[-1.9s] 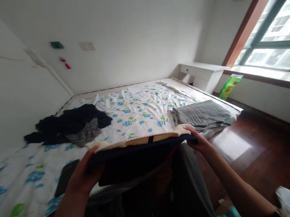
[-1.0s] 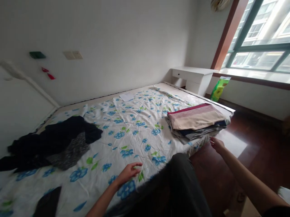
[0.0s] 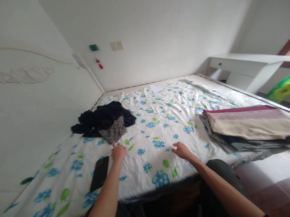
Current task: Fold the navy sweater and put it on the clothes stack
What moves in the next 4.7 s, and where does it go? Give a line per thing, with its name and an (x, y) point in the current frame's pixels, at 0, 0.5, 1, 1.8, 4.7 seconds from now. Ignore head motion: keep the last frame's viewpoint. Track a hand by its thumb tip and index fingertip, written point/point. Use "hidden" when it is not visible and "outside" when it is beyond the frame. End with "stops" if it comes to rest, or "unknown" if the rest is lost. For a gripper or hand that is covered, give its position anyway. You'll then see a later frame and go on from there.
navy sweater with grey yoke: (110, 122) (113, 116) (128, 127) (152, 147) (146, 153)
left hand: (124, 148)/(120, 145) (106, 120)/(106, 119) unknown
right hand: (172, 150)/(172, 146) (170, 152)/(169, 150) (166, 146)/(165, 145) (168, 160)/(165, 149) (192, 63)/(199, 59)

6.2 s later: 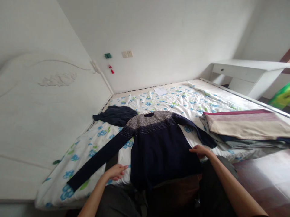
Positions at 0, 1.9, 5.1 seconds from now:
left hand: (130, 166)/(122, 171) (135, 156)/(129, 158) (139, 144)/(139, 141)
right hand: (186, 152)/(194, 154) (224, 119)/(223, 118) unknown

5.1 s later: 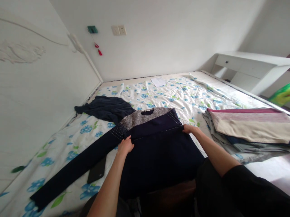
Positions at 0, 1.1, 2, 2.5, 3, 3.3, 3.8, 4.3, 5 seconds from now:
left hand: (132, 144)/(133, 141) (128, 133)/(126, 126) (139, 138)/(137, 129) (136, 137)/(132, 129) (135, 138)/(132, 130) (131, 133)/(130, 131) (72, 184)/(70, 180) unknown

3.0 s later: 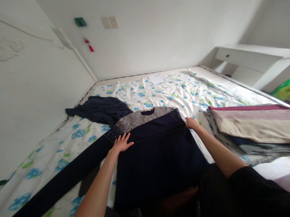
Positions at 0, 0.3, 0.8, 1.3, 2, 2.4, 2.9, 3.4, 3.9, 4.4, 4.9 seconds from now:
left hand: (133, 142)/(130, 133) (128, 138)/(127, 135) (59, 203)/(58, 197) unknown
right hand: (185, 125)/(183, 118) (176, 131)/(175, 122) (172, 128)/(170, 122) (173, 130)/(169, 127) (172, 124)/(171, 121) (174, 114)/(173, 112) (176, 114)/(176, 114) (179, 123)/(178, 122) stops

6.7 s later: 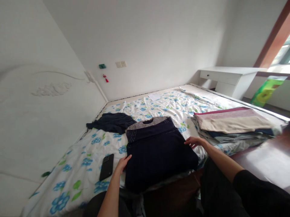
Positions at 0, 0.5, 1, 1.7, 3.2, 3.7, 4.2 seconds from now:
left hand: (134, 155)/(132, 159) (139, 165)/(134, 168) (131, 166)/(126, 168) (140, 154)/(142, 151) (138, 143)/(135, 145) (133, 137)/(131, 139) (135, 135)/(135, 136)
right hand: (183, 145)/(187, 145) (188, 150)/(192, 150) (187, 145)/(194, 146) (178, 133)/(175, 133) (178, 132)/(179, 131) (175, 126)/(175, 127) (169, 126)/(170, 126)

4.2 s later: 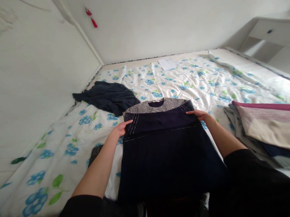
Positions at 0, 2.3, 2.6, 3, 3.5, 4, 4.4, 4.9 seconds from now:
navy sweater with grey yoke: (165, 143) (167, 153) (166, 150) (167, 151) (169, 157) (170, 157) (170, 157) (171, 160)
left hand: (134, 122)/(134, 122) (136, 140)/(132, 135) unknown
right hand: (184, 114)/(185, 114) (199, 127)/(200, 124) (199, 131)/(200, 129) (206, 135)/(208, 129) (211, 187)/(206, 179) (210, 182)/(204, 179) (205, 184)/(201, 182) (213, 192)/(210, 188)

